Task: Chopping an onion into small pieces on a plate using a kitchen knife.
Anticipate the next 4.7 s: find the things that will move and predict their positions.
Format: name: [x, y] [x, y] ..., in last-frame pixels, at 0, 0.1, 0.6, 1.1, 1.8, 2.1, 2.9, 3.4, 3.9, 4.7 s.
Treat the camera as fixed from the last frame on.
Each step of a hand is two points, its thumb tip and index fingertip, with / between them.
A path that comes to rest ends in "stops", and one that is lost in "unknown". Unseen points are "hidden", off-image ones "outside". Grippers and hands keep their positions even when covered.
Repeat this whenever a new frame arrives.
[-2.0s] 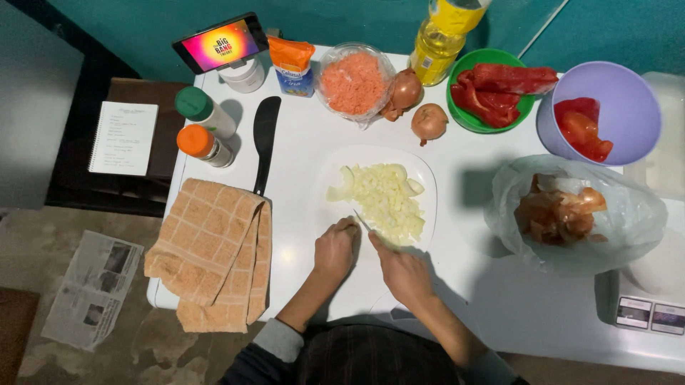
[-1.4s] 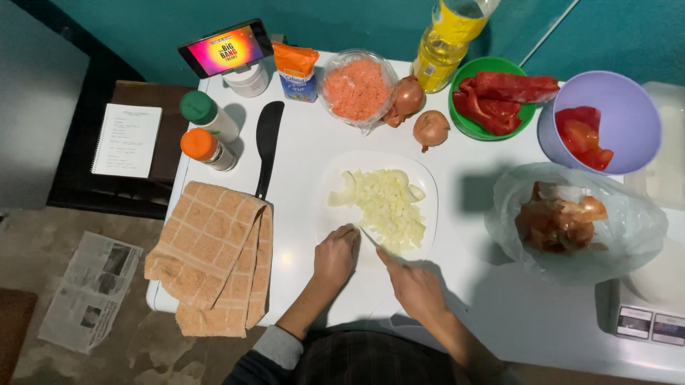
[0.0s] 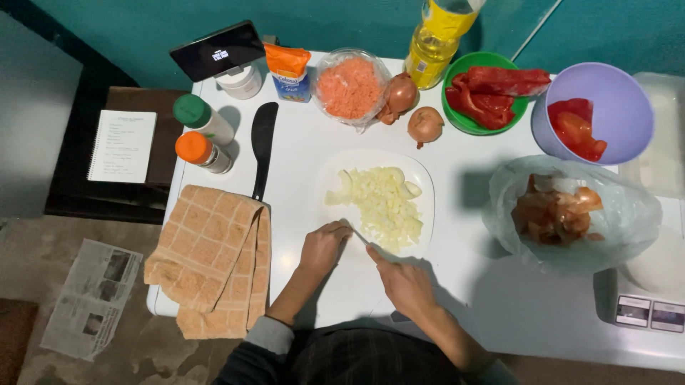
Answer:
small kitchen knife: [365, 243] [362, 240] [362, 244] [366, 248] [369, 252] [376, 254] [371, 249] [371, 247] [388, 234] [356, 228]
left hand: [344, 237]/[347, 234] [344, 236]/[348, 232] [343, 238]/[344, 232] [343, 234]/[339, 231] [339, 237]/[340, 238] [343, 241]/[344, 241] [355, 237]/[354, 235] [355, 235]/[354, 233] [360, 219]/[363, 217] [330, 203]/[337, 187]
right hand: [386, 270]/[372, 246] [382, 265]/[368, 241] [379, 269]/[367, 245] [382, 274]/[372, 249] [387, 272]/[373, 249] [390, 279]/[381, 255] [379, 277]/[375, 251] [393, 278]/[378, 250] [400, 249]/[390, 232] [374, 249]/[362, 233]

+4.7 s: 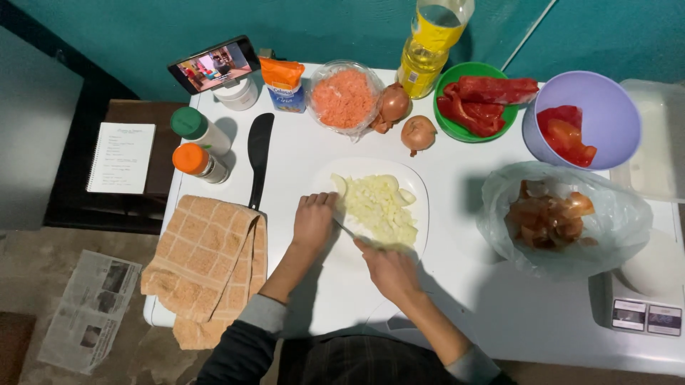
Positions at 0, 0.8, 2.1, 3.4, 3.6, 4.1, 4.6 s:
small kitchen knife: [352, 236] [377, 252] [367, 246] [351, 228] [341, 221] [352, 232] [354, 236]
curved onion slice: [336, 203] [342, 233] [346, 229] hidden hidden hidden hidden
left hand: [326, 212]/[333, 196] [344, 249]/[332, 234] [345, 237]/[340, 219] [346, 242]/[338, 226] stops
right hand: [370, 257]/[358, 241] [390, 275]/[382, 255] [379, 268]/[373, 247] [374, 249]/[357, 229] [365, 242]/[349, 223] [378, 256]/[360, 236] [375, 259]/[362, 239]

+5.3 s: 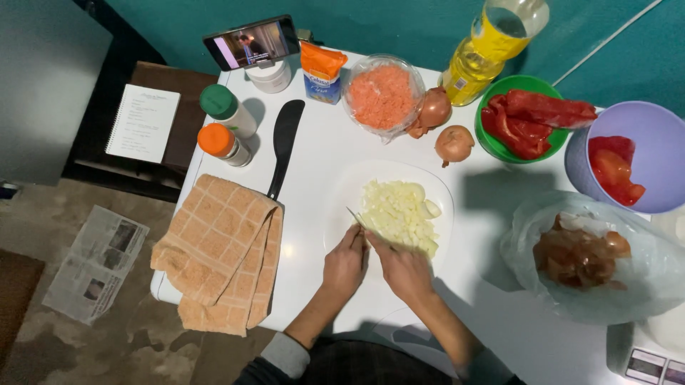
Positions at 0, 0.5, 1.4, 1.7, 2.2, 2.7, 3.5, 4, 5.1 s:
small kitchen knife: [363, 227] [375, 239] [389, 259] [394, 262] [398, 264] [401, 262] [387, 246] [377, 231] [388, 253]
curved onion slice: hidden hidden [364, 238] [364, 234] [365, 230] [372, 221] [370, 230] stops
left hand: [366, 245]/[362, 230] [366, 247]/[363, 231] [357, 237]/[356, 228] [347, 237]/[355, 232] [352, 227]/[363, 217] [380, 224]/[360, 213] [365, 235]/[368, 227] [362, 233]/[366, 229] [367, 232]/[363, 227]
right hand: [389, 252]/[371, 230] [398, 268]/[383, 243] [409, 291]/[396, 263] [409, 291]/[401, 267] [409, 292]/[405, 266] [408, 286]/[406, 263] [398, 276]/[391, 252] [395, 264]/[384, 238] [400, 284]/[394, 259]

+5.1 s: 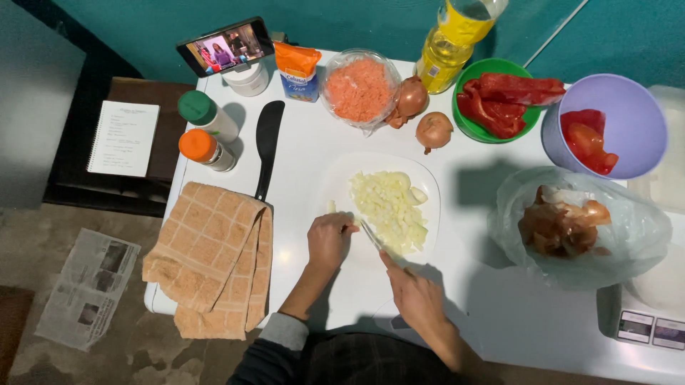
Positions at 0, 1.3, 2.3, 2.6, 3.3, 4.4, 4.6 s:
small kitchen knife: [378, 246] [373, 235] [379, 245] [367, 230] [359, 224] [370, 241] [369, 242]
right hand: [392, 275]/[384, 251] [384, 264]/[379, 241] [397, 275]/[386, 250] [388, 259]/[374, 236] [384, 254]/[369, 232] [392, 271]/[376, 244] [392, 274]/[375, 246]

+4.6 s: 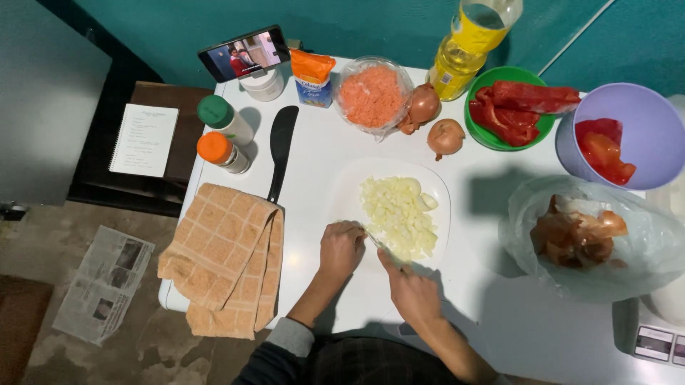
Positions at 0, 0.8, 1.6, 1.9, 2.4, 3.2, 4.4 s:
small kitchen knife: [377, 245] [381, 239] [369, 233] [381, 250] [377, 243] [376, 250] [380, 243]
right hand: [400, 277]/[383, 250] [395, 265]/[387, 242] [391, 262]/[377, 238] [402, 283]/[389, 255] [395, 273]/[384, 247] [397, 285]/[385, 256] [395, 272]/[386, 247]

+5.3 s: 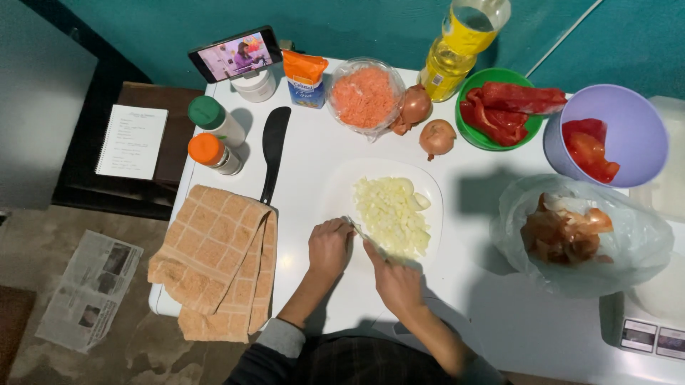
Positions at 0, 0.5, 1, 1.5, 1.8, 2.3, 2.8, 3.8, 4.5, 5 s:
small kitchen knife: [363, 237] [368, 248] [368, 248] [365, 244] [367, 246] [360, 241] [369, 246] [381, 230] [424, 243] [468, 232]
left hand: [352, 234]/[351, 232] [352, 233]/[351, 231] [352, 233]/[349, 232] [349, 232]/[348, 230] [350, 233]/[346, 233] [349, 235]/[344, 235] [343, 239]/[345, 226] [355, 223]/[358, 224] [385, 241]/[401, 213] [419, 207]/[428, 195]
right hand: [385, 267]/[370, 241] [389, 281]/[374, 252] [393, 280]/[377, 253] [386, 277]/[370, 247] [389, 277]/[373, 248] [378, 268]/[365, 244] [381, 275]/[376, 250] [395, 249]/[386, 233] [432, 262]/[427, 243] [471, 252]/[469, 241]

